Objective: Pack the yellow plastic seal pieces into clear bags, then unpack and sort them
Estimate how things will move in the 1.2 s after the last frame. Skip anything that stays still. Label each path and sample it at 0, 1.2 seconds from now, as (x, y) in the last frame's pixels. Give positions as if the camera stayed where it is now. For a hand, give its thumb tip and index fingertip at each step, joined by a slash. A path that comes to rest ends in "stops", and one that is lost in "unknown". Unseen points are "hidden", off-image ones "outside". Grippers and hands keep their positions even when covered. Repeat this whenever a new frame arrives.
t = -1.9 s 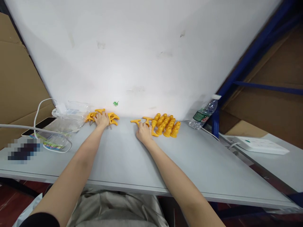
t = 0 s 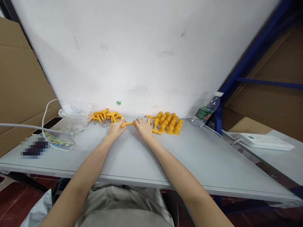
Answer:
left hand: (125, 125)/(125, 122) (113, 116)/(114, 112)
right hand: (136, 124)/(133, 123) (150, 121)/(151, 120)

